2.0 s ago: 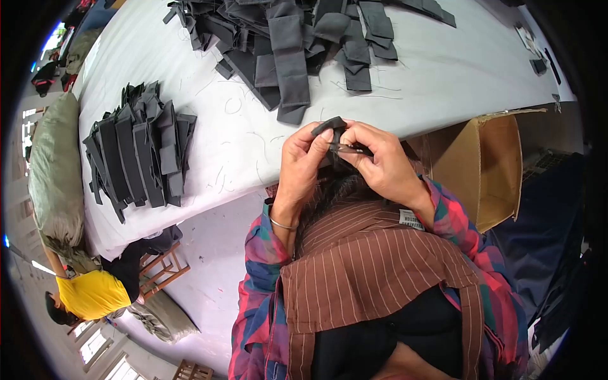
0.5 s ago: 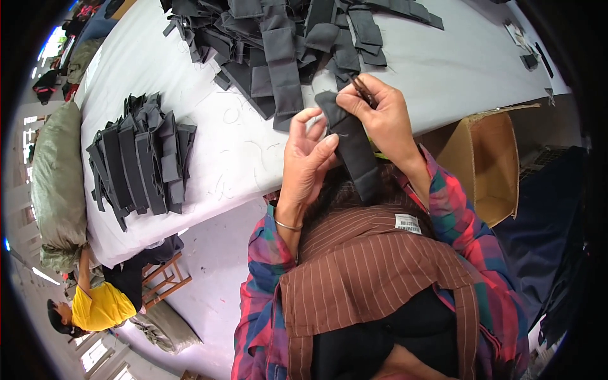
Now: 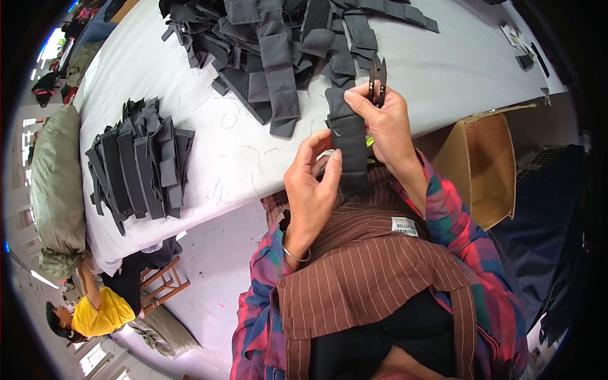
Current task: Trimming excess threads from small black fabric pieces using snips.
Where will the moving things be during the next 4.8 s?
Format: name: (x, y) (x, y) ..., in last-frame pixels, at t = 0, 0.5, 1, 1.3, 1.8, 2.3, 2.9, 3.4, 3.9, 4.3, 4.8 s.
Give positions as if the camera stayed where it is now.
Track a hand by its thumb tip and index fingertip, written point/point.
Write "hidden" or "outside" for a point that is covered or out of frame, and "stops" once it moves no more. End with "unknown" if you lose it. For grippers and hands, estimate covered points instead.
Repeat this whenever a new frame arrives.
black fabric strip: (349, 141) (335, 169) (333, 171) (333, 173) (335, 178) (324, 176) (327, 176) (329, 178) (339, 178) (341, 180) (347, 180)
thread snips with neon green tie: (377, 84) (357, 106) (361, 105) (371, 149) (361, 160) (364, 144) (345, 146) (353, 146) (343, 140) (334, 151) (355, 128)
left hand: (338, 152)/(330, 133) (331, 159)/(329, 152) (326, 152)/(330, 150) (321, 152)/(325, 157) (324, 155)/(324, 165) (306, 139)/(309, 168) (310, 141)/(305, 173) (310, 144)/(309, 172) (332, 153)/(333, 162) (335, 155)/(335, 161) (343, 163)/(331, 176)
right hand: (347, 94)/(349, 101) (330, 117)/(335, 125) (340, 112)/(342, 117) (349, 152)/(347, 138) (359, 158)/(354, 153) (360, 152)/(359, 135) (353, 149)/(347, 137) (354, 150)/(353, 138) (341, 145)/(339, 133) (341, 153)/(338, 141) (336, 139)/(330, 115)

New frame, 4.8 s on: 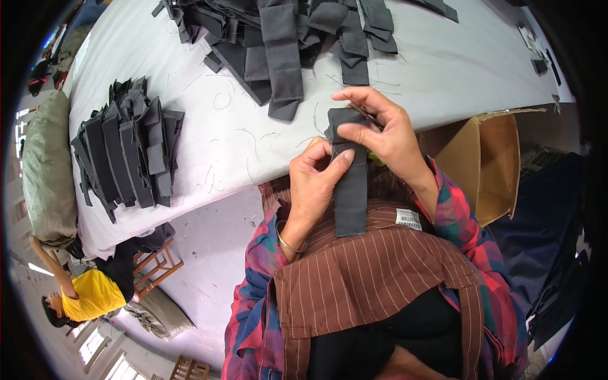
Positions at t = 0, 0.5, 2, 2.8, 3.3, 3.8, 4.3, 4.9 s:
black fabric strip: (352, 173) (352, 184) (347, 188) (348, 187) (349, 188) (356, 184) (354, 190) (357, 193)
thread snips with neon green tie: (366, 117) (362, 116) (349, 154) (367, 143) (366, 134) (380, 127) (381, 171) (348, 164)
left hand: (349, 153)/(334, 165) (351, 169)/(339, 168) (344, 168)/(345, 160) (346, 168)/(346, 163) (346, 169)/(331, 170) (352, 170)/(340, 167) (351, 169)/(348, 165) (349, 168)/(342, 165)
right hand: (343, 127)/(338, 99) (343, 139)/(341, 125) (354, 159)/(353, 147) (357, 146)/(357, 138) (355, 139)/(342, 141) (360, 145)/(349, 138) (371, 177)/(363, 170) (358, 159)/(344, 152)

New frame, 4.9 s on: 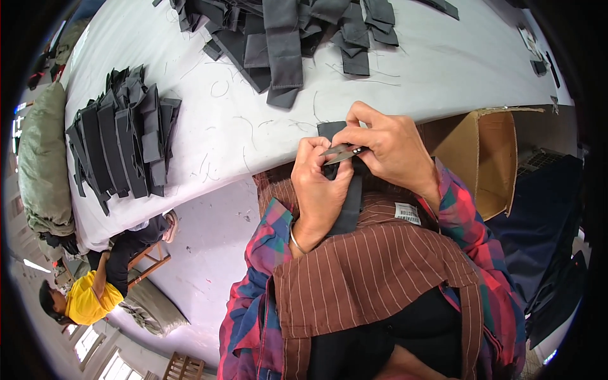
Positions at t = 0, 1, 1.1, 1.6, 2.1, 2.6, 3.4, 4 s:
black fabric strip: (354, 182) (355, 182) (355, 182) (355, 182) (354, 183) (353, 183) (347, 197) (336, 211)
thread snips with neon green tie: (346, 153) (357, 144) (356, 144) (351, 144) (348, 145) (378, 138) (380, 161) (375, 189)
left hand: (347, 157)/(340, 154) (344, 157)/(333, 160) (344, 157)/(333, 160) (343, 155)/(332, 158) (344, 155)/(332, 160) (344, 156)/(331, 159) (333, 187)/(332, 139) (332, 188)/(336, 172)
right hand: (356, 148)/(342, 141) (363, 154)/(363, 139) (362, 153)/(361, 138) (358, 153)/(358, 138) (358, 152)/(357, 141) (360, 146)/(364, 131) (358, 171)/(361, 174) (352, 214)/(360, 205)

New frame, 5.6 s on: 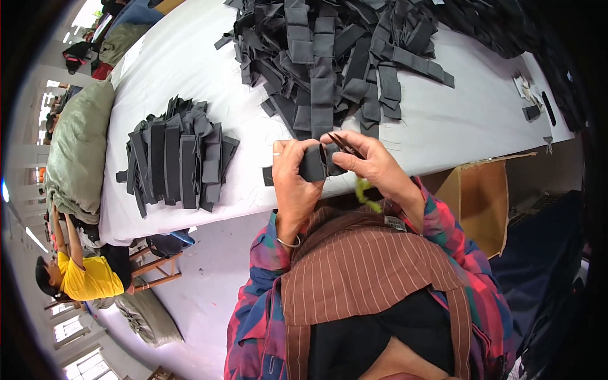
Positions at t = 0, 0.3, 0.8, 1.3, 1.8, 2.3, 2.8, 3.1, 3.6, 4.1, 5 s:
black fabric strip: (315, 163) (315, 159) (301, 160) (308, 168) (312, 173) (298, 166) (289, 158) (297, 165) (288, 158) stops
thread snips with neon green tie: (347, 147) (345, 156) (346, 158) (342, 171) (347, 185) (339, 193) (341, 187) (336, 180) (322, 197) (337, 159) (331, 190)
left hand: (318, 152)/(317, 145) (299, 136)/(312, 128) (277, 139)/(298, 128) (297, 161)/(289, 150) (290, 159)/(308, 163) (290, 169)/(279, 160) (293, 166)/(280, 160) (292, 164)/(279, 158) (291, 164)/(281, 162) (285, 162)/(277, 159) (283, 162)/(275, 161)
right hand: (333, 158)/(322, 140) (330, 173)/(317, 146) (329, 174)/(319, 162) (329, 182)/(324, 183) (332, 192)/(330, 196) (334, 198)/(330, 200) (321, 187)/(318, 176) (320, 182)/(320, 177) (326, 196)/(325, 188) (334, 171)/(329, 153) (332, 197)/(311, 197)

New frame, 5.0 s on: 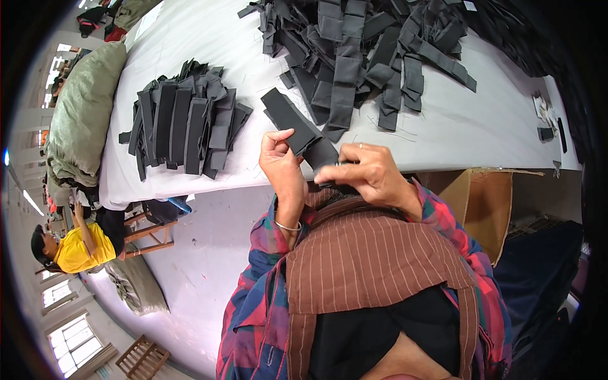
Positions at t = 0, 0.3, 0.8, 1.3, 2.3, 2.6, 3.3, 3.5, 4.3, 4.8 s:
black fabric strip: (300, 131) (288, 124) (298, 125) (315, 142) (309, 125) (310, 124) (319, 124) (320, 124) stops
thread snips with neon green tie: (344, 171) (359, 197) (354, 145) (353, 169) (330, 142) (328, 143) (341, 143) (342, 143) (354, 155) (360, 161)
left hand: (297, 136)/(289, 134) (288, 133)/(280, 130) (300, 135)/(290, 130) (321, 152)/(330, 143) (322, 168)/(328, 132) (322, 170)/(328, 135) (326, 174)/(335, 151) (327, 173)/(335, 153) (327, 168)/(331, 151) (308, 141)/(308, 122)
right hand: (343, 178)/(323, 175) (353, 199)/(334, 193) (344, 156)/(337, 135) (341, 164)/(333, 159) (340, 151)/(326, 139) (344, 150)/(326, 137) (339, 160)/(316, 146) (344, 159)/(318, 149) (347, 143)/(342, 151) (348, 165)/(352, 160)

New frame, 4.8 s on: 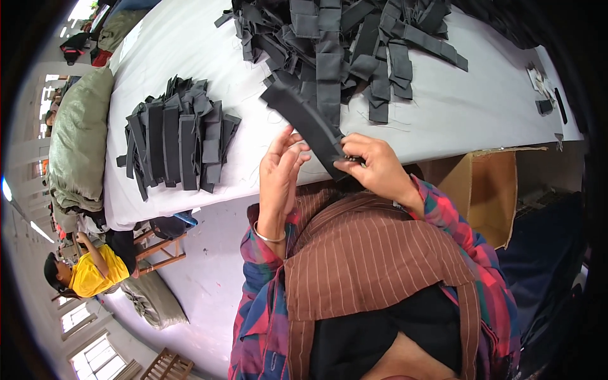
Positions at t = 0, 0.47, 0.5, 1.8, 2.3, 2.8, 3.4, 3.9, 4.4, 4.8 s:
black fabric strip: (310, 127) (307, 148) (307, 146) (322, 172) (327, 176) (332, 164) (329, 159) (334, 161) stops
thread snips with neon green tie: (351, 159) (345, 175) (346, 175) (337, 125) (337, 131) (364, 142) (359, 208) (353, 150) (348, 145) (340, 147)
left hand: (295, 146)/(294, 125) (289, 135)/(298, 134) (293, 135)/(299, 133) (317, 178)/(321, 139) (325, 179)/(329, 142) (331, 150)/(319, 140) (319, 146)/(312, 137) (328, 156)/(317, 134) unknown
right hand: (340, 164)/(344, 158) (347, 180)/(345, 172) (347, 181)/(345, 172) (344, 128)/(336, 122) (348, 128)/(342, 122) (352, 139)/(350, 129) (362, 197)/(352, 196) (353, 155)/(349, 146) (344, 149)/(350, 146) (340, 149)/(348, 146)

